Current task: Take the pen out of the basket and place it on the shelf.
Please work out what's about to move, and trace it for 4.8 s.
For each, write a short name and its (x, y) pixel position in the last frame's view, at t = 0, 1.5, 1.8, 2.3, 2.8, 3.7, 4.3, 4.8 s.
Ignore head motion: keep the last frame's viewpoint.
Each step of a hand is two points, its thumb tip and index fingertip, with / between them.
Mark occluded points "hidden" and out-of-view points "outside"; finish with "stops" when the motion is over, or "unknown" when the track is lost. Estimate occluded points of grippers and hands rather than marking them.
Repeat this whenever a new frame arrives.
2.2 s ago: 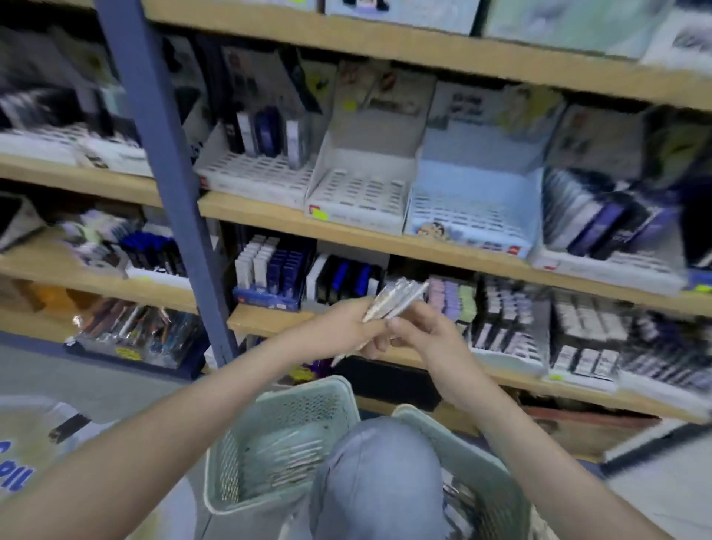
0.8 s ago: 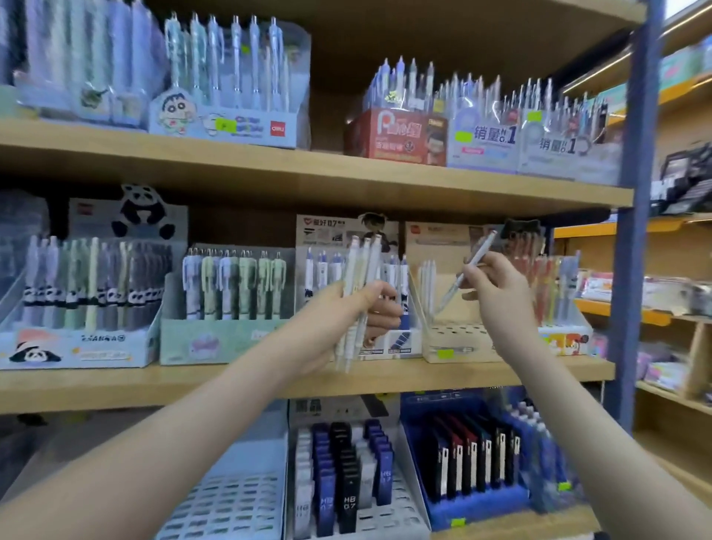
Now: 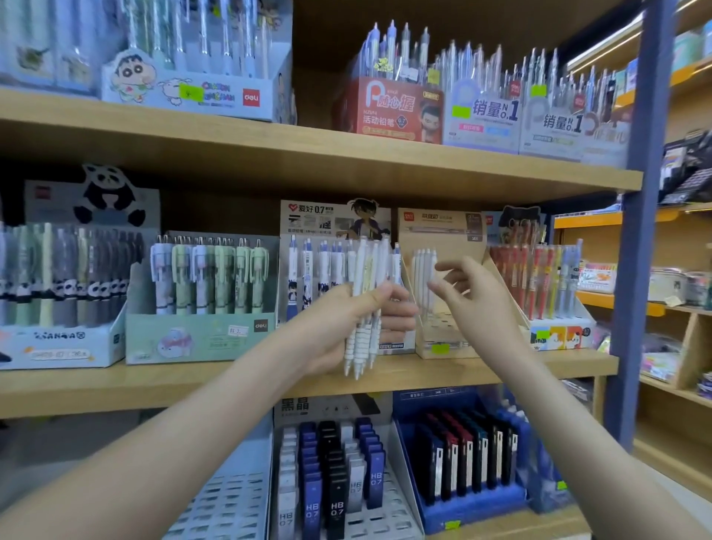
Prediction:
bunch of white pens: (366, 306) (367, 301) (375, 296) (421, 299) (377, 275) (375, 277) (369, 283) (371, 289)
white pen: hidden (451, 273) (436, 287) (434, 289) stops
white pen: hidden hidden hidden (454, 289) (453, 263) (434, 262) (434, 265) (430, 283)
left hand: (396, 286)/(411, 297) (393, 295)/(404, 303) (399, 291)/(412, 298) (458, 298)/(470, 309) (413, 258)/(424, 267) (407, 261)/(422, 268) (399, 267)/(414, 272) (401, 274)/(413, 278)
right hand: (431, 276)/(433, 264) (452, 253)/(443, 261) (430, 278)/(436, 276) (451, 276)/(438, 279) (451, 260)/(446, 265) (429, 262)/(425, 263) (429, 259)/(431, 265) (424, 296)/(422, 295)

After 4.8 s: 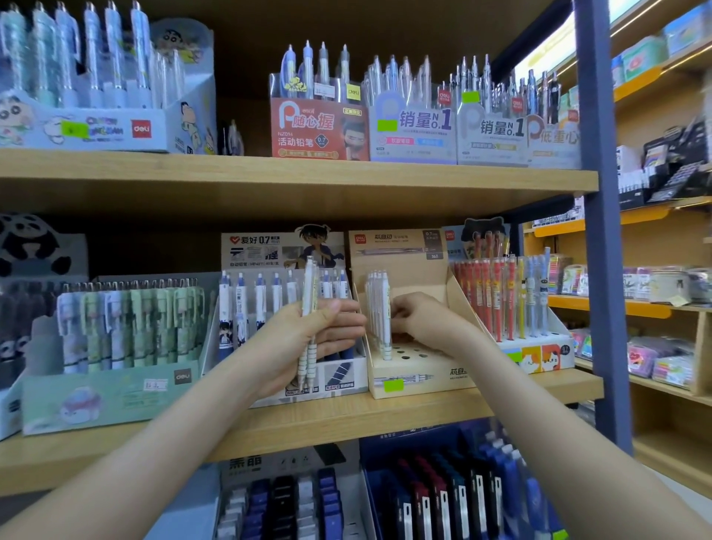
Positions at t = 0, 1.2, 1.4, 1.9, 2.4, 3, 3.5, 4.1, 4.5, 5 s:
bunch of white pens: (309, 323) (322, 324) (325, 329) (325, 331) (326, 331) (326, 332) (325, 331) (368, 310) hidden hidden
white pen: (387, 308) (392, 304) (396, 298) (389, 302) (403, 295) (386, 309) (384, 309) hidden hidden hidden
white pen: hidden hidden hidden hidden hidden hidden hidden (374, 309) (420, 290) (389, 304)
left hand: (340, 304)/(358, 307) (356, 308)/(370, 309) (360, 313)/(374, 321) (359, 318)/(373, 327) (360, 318)/(374, 328) (360, 317)/(374, 327) (359, 315)/(376, 327) (409, 300)/(427, 317) (359, 292)/(377, 304) (349, 291)/(369, 301)
right hand: (382, 324)/(381, 322) (389, 315)/(386, 317) (392, 306)/(386, 305) (387, 320)/(381, 315) (393, 311)/(388, 312) (388, 335)/(394, 333) (394, 308)/(395, 308) (385, 280)/(370, 276) (422, 270)/(424, 270) (386, 300)/(391, 299)

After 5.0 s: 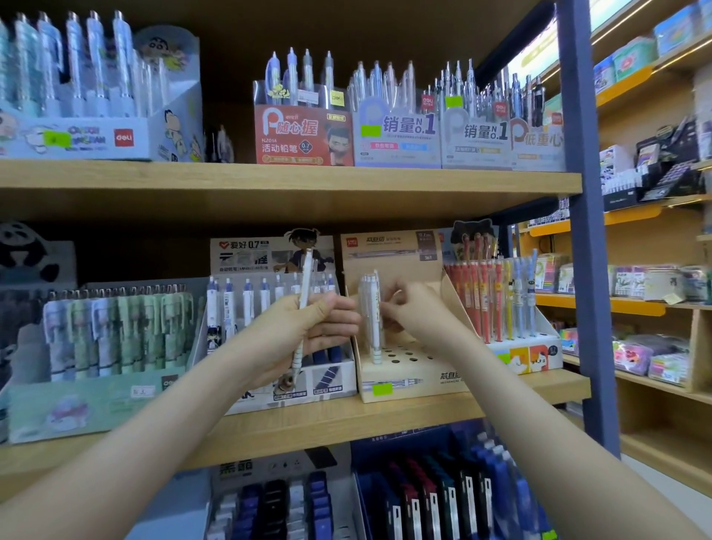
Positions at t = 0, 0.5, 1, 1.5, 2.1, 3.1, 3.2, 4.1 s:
white pen: (303, 315) (316, 313) (436, 262) (388, 304) (381, 311) hidden hidden hidden
left hand: (335, 295)/(356, 305) (355, 298)/(372, 317) (384, 310)/(366, 268) (383, 334)/(371, 270) (382, 333)/(368, 269) outside outside unknown
right hand: (375, 304)/(380, 302) (371, 273)/(369, 260) (439, 245)/(436, 247) (381, 301)/(372, 294) (383, 318)/(378, 318) outside outside unknown

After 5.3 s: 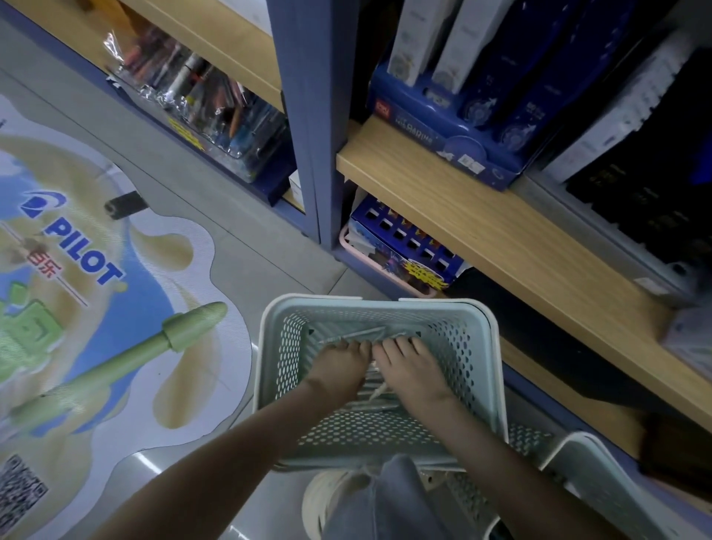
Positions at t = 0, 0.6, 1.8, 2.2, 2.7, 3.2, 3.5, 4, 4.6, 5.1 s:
bunch of white pens: (373, 373) (376, 367) (440, 337) hidden hidden hidden hidden hidden hidden hidden
left hand: (358, 366)/(363, 343) (343, 394)/(351, 370) (398, 356)/(441, 336) unknown
right hand: (387, 374)/(382, 354) (406, 391)/(394, 364) (530, 404)/(552, 338) unknown

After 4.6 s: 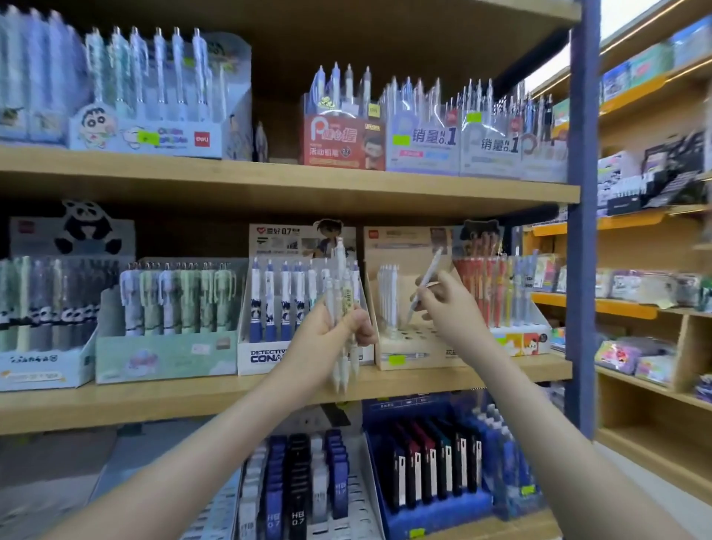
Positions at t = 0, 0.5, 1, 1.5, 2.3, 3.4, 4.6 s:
bunch of white pens: (342, 315) (344, 319) (355, 328) (329, 318) (337, 323) (359, 347) (359, 330)
white pen: (423, 286) (400, 298) (397, 297) (395, 297) (395, 297) hidden hidden
white pen: hidden hidden (362, 309) (434, 284) (413, 285) (401, 301) hidden
white pen: hidden hidden hidden hidden hidden (413, 286) (407, 302)
left hand: (363, 311)/(370, 321) (362, 309)/(368, 318) (379, 325)/(384, 318) (347, 308)/(358, 311) (356, 310)/(365, 317) (389, 328)/(400, 325) (378, 297)/(382, 306)
right hand: (420, 284)/(416, 282) (397, 299)/(399, 302) (358, 306)/(366, 302) (445, 259)/(437, 257) (415, 255)/(414, 245) (409, 279)/(400, 286) (401, 301)/(415, 289)

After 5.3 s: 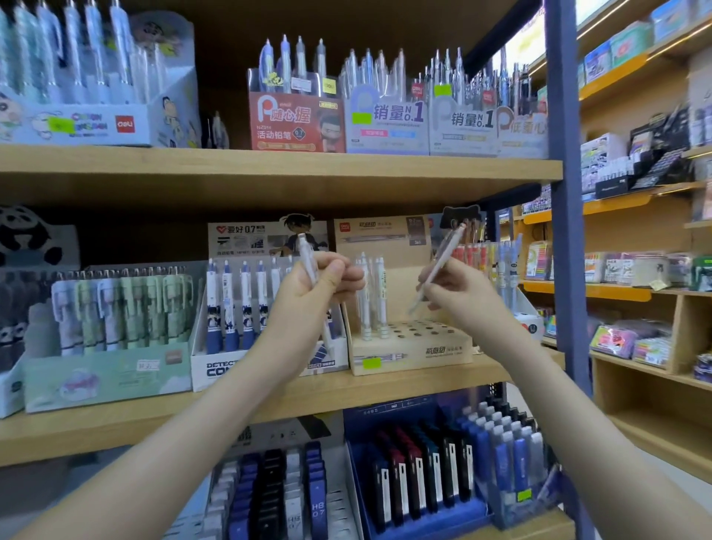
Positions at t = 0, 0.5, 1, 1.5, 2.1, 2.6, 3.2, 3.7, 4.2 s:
white pen: (437, 268) (399, 276) (388, 285) (382, 292) (384, 292) hidden hidden hidden hidden
white pen: (316, 292) (320, 288) (317, 291) (316, 296) (328, 290) (398, 247) (419, 265) (399, 274) (393, 284)
left hand: (337, 263)/(352, 262) (343, 261)/(356, 262) (340, 268)/(353, 267) (338, 270)/(351, 270) (352, 262)/(364, 265) (408, 234)/(387, 223) (373, 242)/(383, 242) (389, 274)/(392, 245) (387, 280)/(389, 245)
right hand: (423, 285)/(416, 279) (394, 275)/(391, 270) (380, 290)/(383, 297) (383, 290)/(385, 293) (397, 263)/(396, 261) (396, 276)/(396, 274) (410, 282)/(411, 274) (390, 290)/(393, 287) (385, 280)/(385, 278)

